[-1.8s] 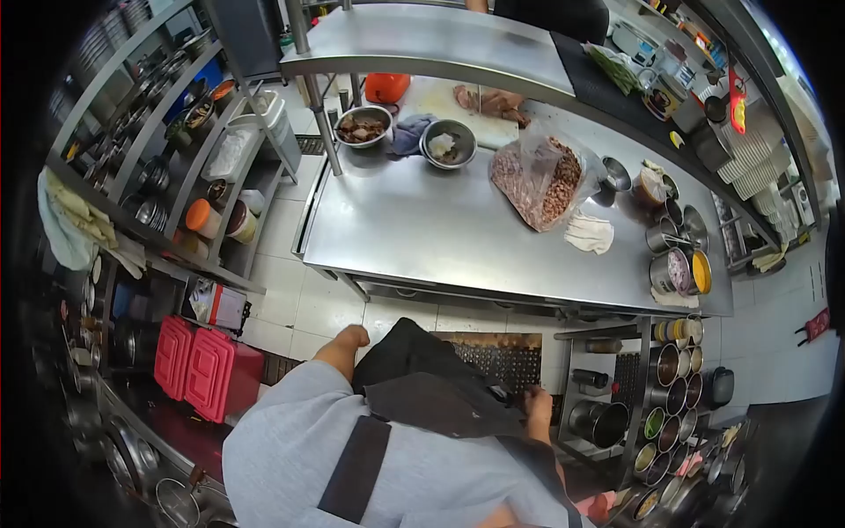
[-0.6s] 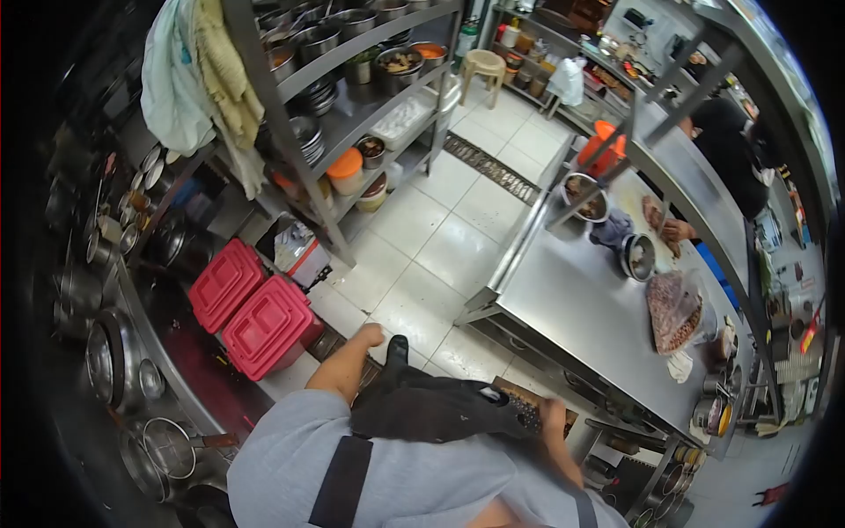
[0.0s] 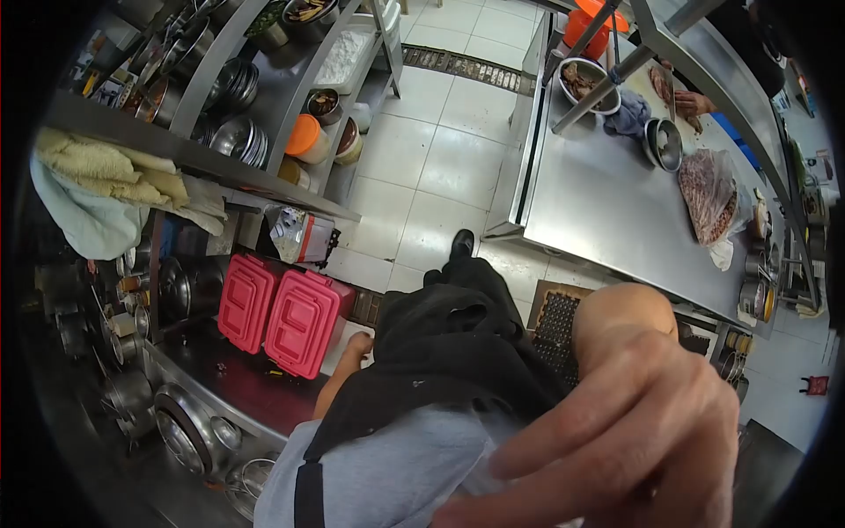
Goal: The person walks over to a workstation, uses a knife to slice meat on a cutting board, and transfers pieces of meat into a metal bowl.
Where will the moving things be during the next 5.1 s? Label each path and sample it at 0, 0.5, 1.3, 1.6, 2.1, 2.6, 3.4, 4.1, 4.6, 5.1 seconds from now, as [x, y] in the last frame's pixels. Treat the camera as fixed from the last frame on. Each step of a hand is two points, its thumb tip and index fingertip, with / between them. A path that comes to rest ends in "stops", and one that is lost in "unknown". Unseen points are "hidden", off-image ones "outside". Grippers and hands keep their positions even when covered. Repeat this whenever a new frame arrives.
left hand: [375, 340]/[372, 339] [349, 260]/[344, 254] [341, 204]/[339, 208] [354, 117]/[353, 115] [383, 78]/[382, 80] [374, 44]/[370, 48] outside outside outside outside/[565, 3]
right hand: outside [713, 81]/[759, 71] [489, 126]/[488, 125] [482, 114]/[482, 115] [487, 117]/[485, 121] [504, 37]/[500, 40] outside/[524, 3] outside/[551, 0] [505, 9]/[503, 13] outside

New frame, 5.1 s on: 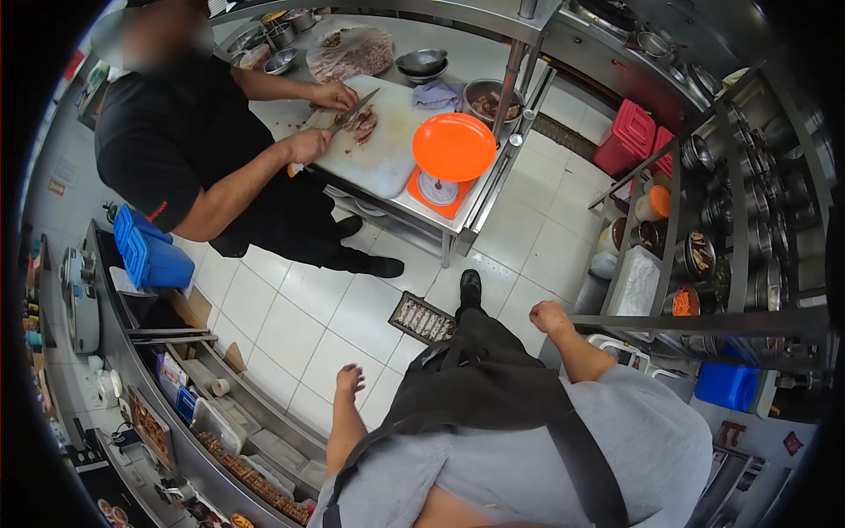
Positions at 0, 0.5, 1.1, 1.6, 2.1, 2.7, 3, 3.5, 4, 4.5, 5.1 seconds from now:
orange kitchen scale with orange plate: [450, 158] [450, 158] [457, 167] [464, 166] [462, 172] [470, 158] stops
steel cleaver: hidden hidden hidden hidden hidden [521, 136] [555, 143] [560, 203] [555, 212] [536, 193] [412, 154]
browned chunk of meat: hidden hidden hidden hidden hidden hidden hidden hidden hidden [412, 120] [381, 153]
left hand: [360, 369]/[356, 364] [429, 208]/[408, 181] [427, 189]/[426, 157] [423, 187]/[423, 167] [423, 191]/[425, 174] [431, 149]/[438, 137] [504, 104]/[503, 100] [517, 107]/[512, 108] [508, 114]/[504, 110] [412, 126]/[413, 117] [372, 157]/[375, 141]
right hand: [531, 315]/[531, 316] [523, 158]/[521, 161] [494, 180]/[505, 183] [481, 182]/[484, 187] [520, 132]/[523, 132] [528, 151]/[527, 153] [550, 193]/[564, 185] [531, 252]/[537, 245] [527, 260]/[538, 250] [507, 254]/[519, 241] [425, 197]/[428, 197]

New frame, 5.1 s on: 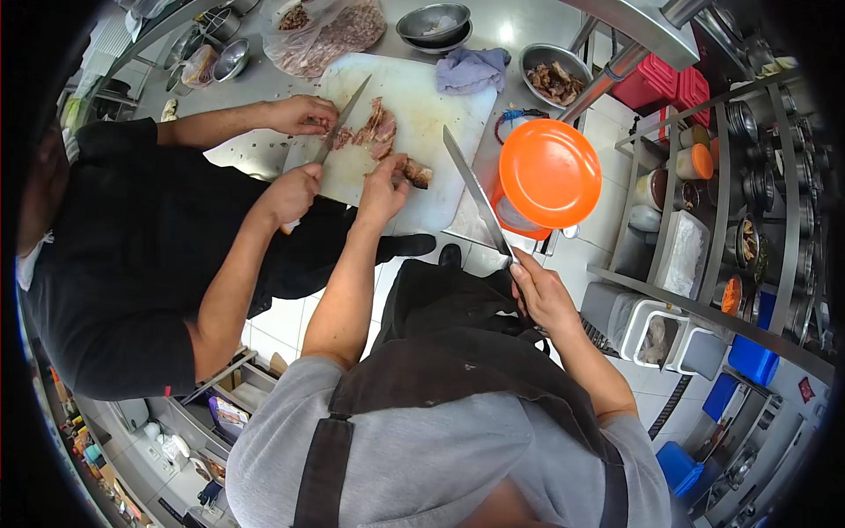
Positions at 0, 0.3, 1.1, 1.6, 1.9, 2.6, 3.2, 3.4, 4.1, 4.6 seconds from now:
steel cleaver: [478, 195] [457, 201] [444, 195] [447, 191] [447, 187] [444, 191] [453, 195] [475, 183] [495, 219] [497, 220]
small slice of meat: hidden hidden hidden hidden [450, 155] [450, 155] [450, 155] [450, 155] [451, 156] [397, 88]
left hand: [406, 182]/[403, 157] [416, 181]/[410, 168] [420, 182]/[417, 165] [421, 181]/[416, 167] [422, 181]/[417, 168] [420, 179]/[417, 167] [415, 177]/[415, 168] [418, 146]/[423, 137] [445, 158]/[452, 151] [403, 97]/[394, 93]
right hand: [513, 268]/[508, 253] [497, 263]/[494, 249] [487, 251]/[488, 239] [489, 245]/[488, 240] [493, 249]/[492, 239] [482, 243]/[484, 238] [494, 259]/[493, 250] [508, 266]/[506, 250] [524, 296]/[525, 283] [525, 298]/[526, 284]

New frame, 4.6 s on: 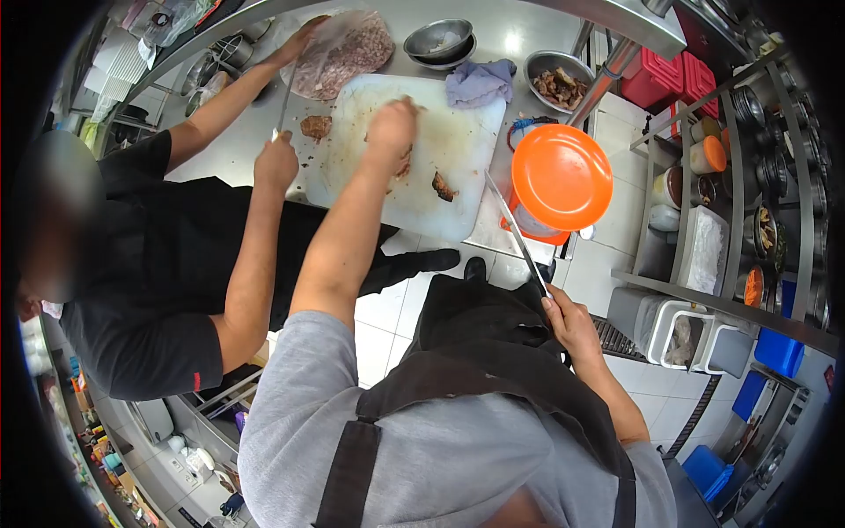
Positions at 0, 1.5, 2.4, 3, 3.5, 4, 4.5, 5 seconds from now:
steel cleaver: [514, 227] [455, 183] [494, 192] [496, 202] [502, 199] [500, 193] [502, 208] [498, 196]
browned chunk of meat: [444, 187] [446, 186] [450, 182] [438, 157] hidden hidden hidden hidden
left hand: [416, 114]/[407, 110] [445, 193]/[448, 182] [442, 177]/[437, 165] [443, 151]/[444, 149] [546, 72]/[551, 62] [552, 76]/[555, 69] [547, 94]/[541, 79] [477, 110]/[478, 99]
right hand: [545, 302]/[546, 288] [492, 233]/[495, 238] [527, 260]/[523, 254] [528, 265]/[527, 256] [533, 264]/[530, 250] [534, 261]/[527, 248] [523, 267]/[522, 250] [527, 262]/[521, 255]

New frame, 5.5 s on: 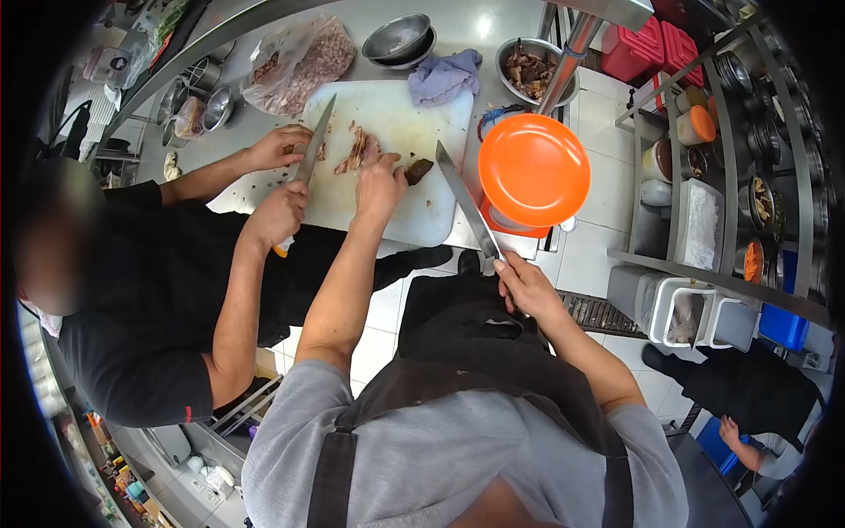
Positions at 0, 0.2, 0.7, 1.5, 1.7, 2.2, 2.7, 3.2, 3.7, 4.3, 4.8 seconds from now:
steel cleaver: [466, 201] [465, 201] [454, 199] [450, 208] [440, 196] [443, 203] [429, 192] [440, 197] [432, 191] [457, 206] [468, 208]
dark-skinned chunk of meat: [419, 170] [422, 167] [422, 180] [425, 185] [421, 188] [425, 186] [418, 187] [426, 190] [410, 195] [405, 212] [405, 212]
left hand: [400, 171]/[397, 160] [420, 175]/[418, 161] [417, 183]/[415, 178] [422, 187]/[421, 177] [418, 188]/[420, 172] [421, 187]/[420, 180] [420, 186]/[418, 176] [429, 196]/[422, 182] [418, 198]/[406, 189] [400, 175]/[399, 160] [402, 168]/[409, 161]
right hand: [497, 262]/[493, 258] [495, 264]/[492, 257] [494, 258]/[489, 254] [495, 267]/[496, 258] [483, 248]/[486, 245] [493, 261]/[495, 254] [469, 246]/[474, 237] [480, 252]/[485, 260] [483, 263]/[485, 260] [497, 275]/[496, 263] [505, 271]/[501, 265]

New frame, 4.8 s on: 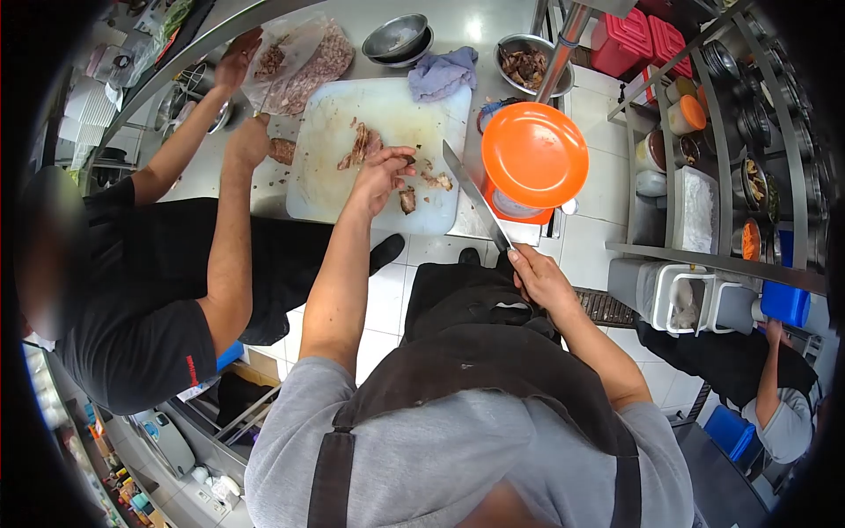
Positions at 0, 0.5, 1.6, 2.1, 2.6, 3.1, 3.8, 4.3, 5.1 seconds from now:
steel cleaver: [473, 194] [474, 194] [476, 193] [473, 188] [476, 192] [475, 192] [481, 199] [475, 204] [455, 190]
metal bowl of cooked meat: [533, 66] [533, 66] [533, 66] [533, 66] [514, 68] [499, 72] stops
small pale chunk of meat: hidden hidden hidden hidden hidden hidden hidden [464, 93] [424, 177]
left hand: [406, 159]/[412, 152] [423, 168]/[429, 153] [330, 122]/[331, 118] [497, 58]/[498, 44] [473, 92]/[484, 73] [480, 75]/[479, 70] [486, 78]/[480, 73] [473, 83]/[476, 87] [410, 186]/[410, 171]

